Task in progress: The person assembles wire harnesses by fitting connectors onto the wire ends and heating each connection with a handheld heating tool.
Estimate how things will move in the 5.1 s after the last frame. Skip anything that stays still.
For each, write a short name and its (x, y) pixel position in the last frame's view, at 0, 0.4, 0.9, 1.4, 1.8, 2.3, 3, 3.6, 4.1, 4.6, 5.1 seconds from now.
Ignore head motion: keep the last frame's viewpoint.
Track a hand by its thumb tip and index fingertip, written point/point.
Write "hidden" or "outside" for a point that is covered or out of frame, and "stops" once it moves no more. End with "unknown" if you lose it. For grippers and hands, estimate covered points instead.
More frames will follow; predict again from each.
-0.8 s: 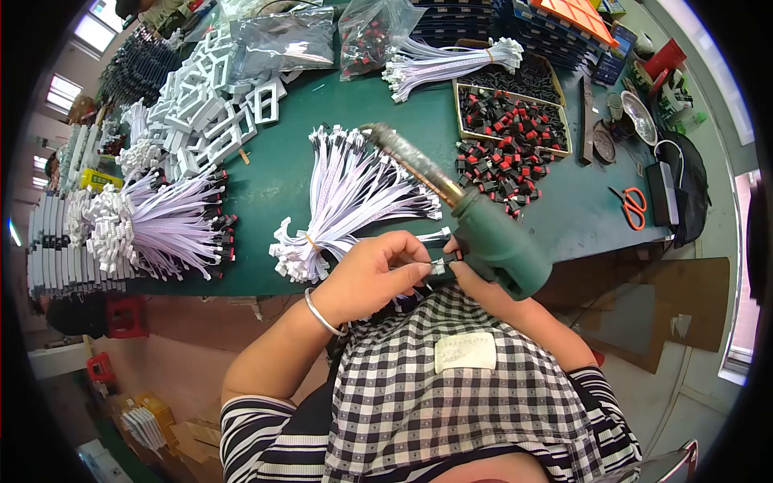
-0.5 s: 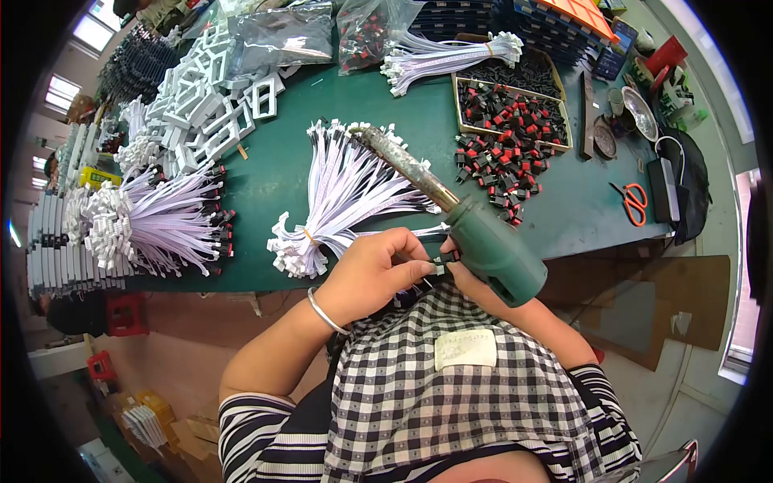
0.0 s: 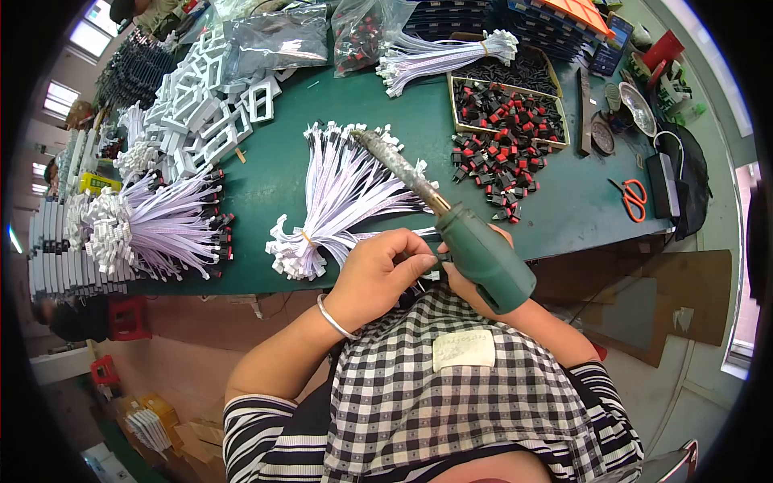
green soldering gun: (471, 242) (485, 240) (484, 199) (477, 197) (471, 191) (469, 190) (551, 305) (530, 310) (560, 240) (498, 202) (494, 201)
small red and black switch: (444, 257) (447, 254) (447, 248) (446, 243) (442, 244) (442, 245) (448, 232) (443, 220) (447, 232) (455, 250) (454, 251)
left hand: (429, 260)/(423, 260) (423, 254)/(421, 255) (417, 280)/(418, 268) (422, 266)/(416, 260) (424, 266)/(418, 265) (421, 262)/(416, 260) (421, 241)/(415, 240) (422, 235)/(416, 235) (420, 247)/(415, 245) (422, 263)/(418, 250) (434, 259)/(433, 252)
right hand: (445, 266)/(444, 240) (451, 261)/(447, 240) (453, 249)/(452, 233) (449, 251)/(451, 239) (447, 249)/(448, 229) (448, 246)/(449, 230) (521, 290)/(515, 275) (502, 311)/(506, 308) (516, 272)/(512, 245) (463, 257)/(461, 238) (464, 258)/(464, 239)

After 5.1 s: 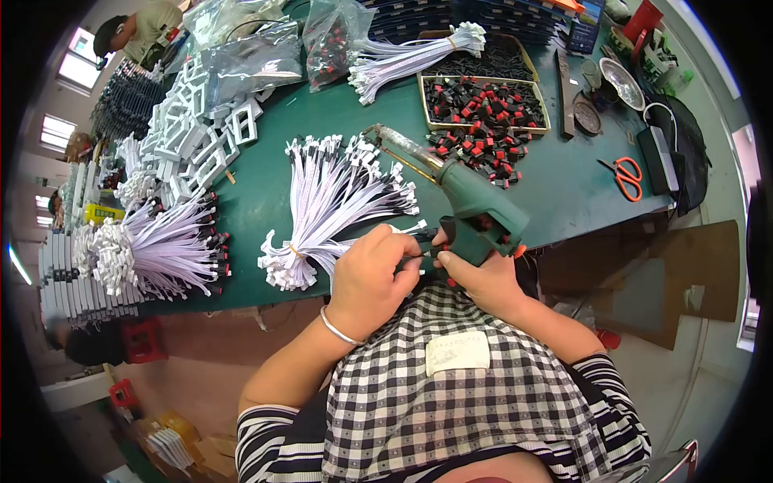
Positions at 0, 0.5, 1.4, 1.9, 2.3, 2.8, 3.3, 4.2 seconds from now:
green soldering gun: (469, 196) (467, 201) (574, 236) (592, 243) (608, 212) (567, 194) (518, 188) (531, 182)
white ribbon wire with connectors: (405, 231) (405, 232) (385, 239) stops
small red and black switch: (437, 250) (435, 252) (434, 233) stops
left hand: (411, 260)/(409, 253) (418, 262)/(418, 251) outside outside (511, 456)/(559, 386) (490, 225)/(491, 209) (390, 211)/(387, 199) (375, 217)/(372, 211)
right hand: (442, 256)/(441, 238) (440, 257)/(438, 240) (523, 272)/(530, 243) (546, 279)/(567, 238) (565, 244)/(582, 208) (523, 235)/(525, 212) (479, 235)/(480, 216) (496, 227)/(507, 190)

